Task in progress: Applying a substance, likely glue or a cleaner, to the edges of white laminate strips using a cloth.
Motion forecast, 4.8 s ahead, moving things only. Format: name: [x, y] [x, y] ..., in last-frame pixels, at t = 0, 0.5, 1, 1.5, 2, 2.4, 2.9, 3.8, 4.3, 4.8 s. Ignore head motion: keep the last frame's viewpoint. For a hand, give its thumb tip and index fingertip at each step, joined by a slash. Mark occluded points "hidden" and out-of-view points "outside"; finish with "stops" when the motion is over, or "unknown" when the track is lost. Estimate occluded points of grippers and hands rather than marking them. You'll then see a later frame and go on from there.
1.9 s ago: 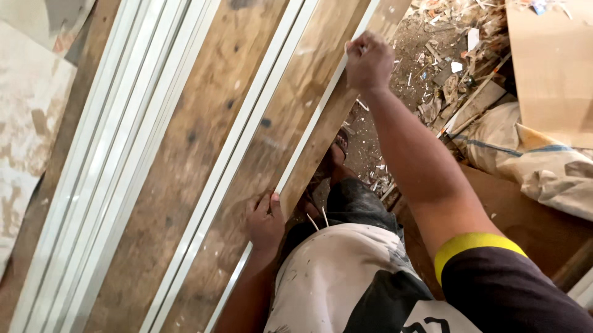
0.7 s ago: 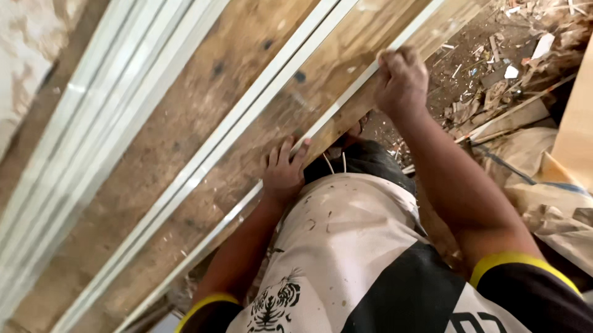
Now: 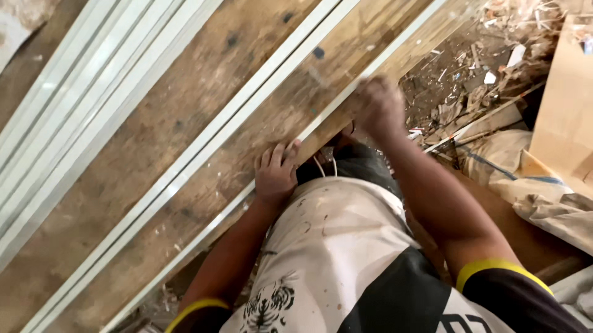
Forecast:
long white laminate strip: [289, 150] [296, 146] [348, 98] outside outside outside outside outside [354, 87] [315, 123]
small white cloth: [365, 83] [360, 100] [388, 47] outside outside outside outside outside [370, 67] [361, 77]
left hand: [292, 162]/[297, 141] [296, 155]/[291, 141] [330, 114]/[328, 106] [423, 23]/[411, 22] [416, 22]/[402, 21] [422, 21]/[408, 5] [415, 27]/[396, 17] [427, 21]/outside [348, 103]/[353, 89] [326, 123]/[332, 104]
right hand: [352, 100]/[353, 100] [350, 114]/[355, 112] [393, 64]/[387, 56] [452, 1]/outside outside outside outside outside [377, 75]/[377, 72] [369, 75]/[370, 74]

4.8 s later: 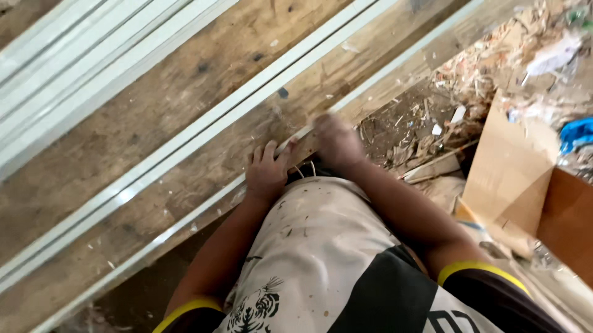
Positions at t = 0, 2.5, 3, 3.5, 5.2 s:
long white laminate strip: [273, 155] [160, 244] [151, 222] [121, 234] outside
small white cloth: [320, 120] hidden hidden hidden [113, 247]
left hand: [284, 157]/[291, 141] [162, 202]/[159, 212] [141, 189]/[143, 209] [130, 185]/[140, 197] outside

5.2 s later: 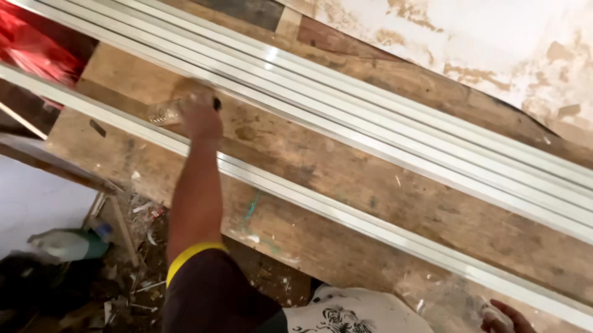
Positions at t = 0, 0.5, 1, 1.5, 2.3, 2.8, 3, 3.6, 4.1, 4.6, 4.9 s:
long white laminate strip: hidden hidden [399, 155] [430, 166] outside outside outside outside [281, 288] outside outside
small white cloth: [493, 316] [482, 319] [474, 316] outside [545, 253] outside outside outside [388, 280] [305, 168] [266, 135]
clear plastic bottle with black cap: [181, 110] [177, 98] [126, 132] stops
left hand: [213, 106]/[210, 93] [166, 80]/[150, 81] [327, 138]/[328, 119] [330, 128]/[334, 112] unknown
right hand: [490, 309]/[491, 301] [483, 315]/[483, 307] [478, 319]/[481, 309] outside/[478, 331] outside outside outside outside [394, 301]/[391, 290] [287, 203]/[292, 192] [201, 197]/[201, 193]

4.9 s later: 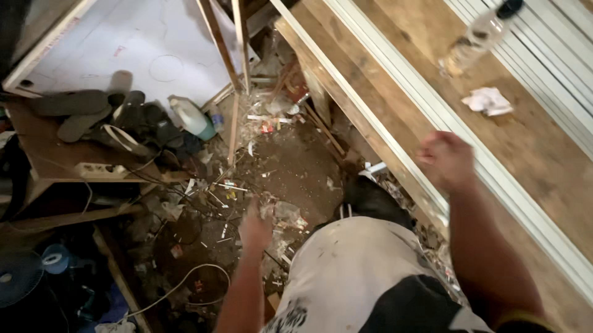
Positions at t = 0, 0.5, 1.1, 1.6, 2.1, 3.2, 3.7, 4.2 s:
long white laminate strip: [385, 139] [385, 139] [385, 139] [378, 110] [469, 241] outside outside outside
small metal blade: hidden hidden hidden [379, 123] [386, 294] outside outside outside
left hand: [271, 211]/[256, 199] [267, 210]/[259, 207] [252, 93]/[252, 86] [304, 34]/[311, 29] [390, 160]/[404, 144] outside outside outside
right hand: [432, 138]/[432, 135] [338, 35]/[344, 23] [342, 48]/[351, 44] [368, 123]/[371, 124] [380, 289]/[377, 291] outside outside outside

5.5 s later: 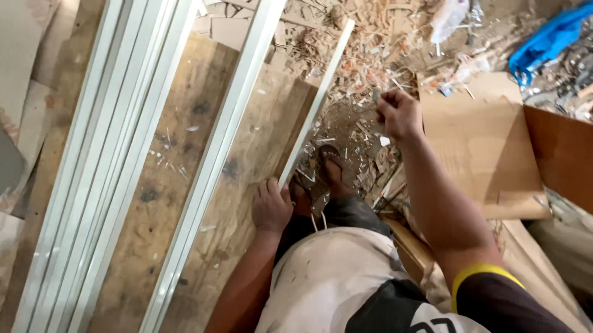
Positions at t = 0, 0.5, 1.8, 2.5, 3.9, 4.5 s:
long white laminate strip: [287, 174] [283, 202] [279, 213] [279, 219] [283, 223] [285, 217]
small metal blade: [376, 95] [353, 15] [348, 18] [323, 82] [316, 96] [292, 150]
left hand: [286, 186]/[274, 182] [287, 176]/[277, 174] [287, 173]/[277, 172] [288, 174]/[275, 171] [284, 177]/[275, 177] [281, 187]/[274, 183]
right hand: [378, 104]/[379, 103] [359, 18]/[355, 13] [352, 22]/[346, 25] [329, 80]/[327, 84] [316, 102]/[313, 106] [302, 144]/[303, 151]

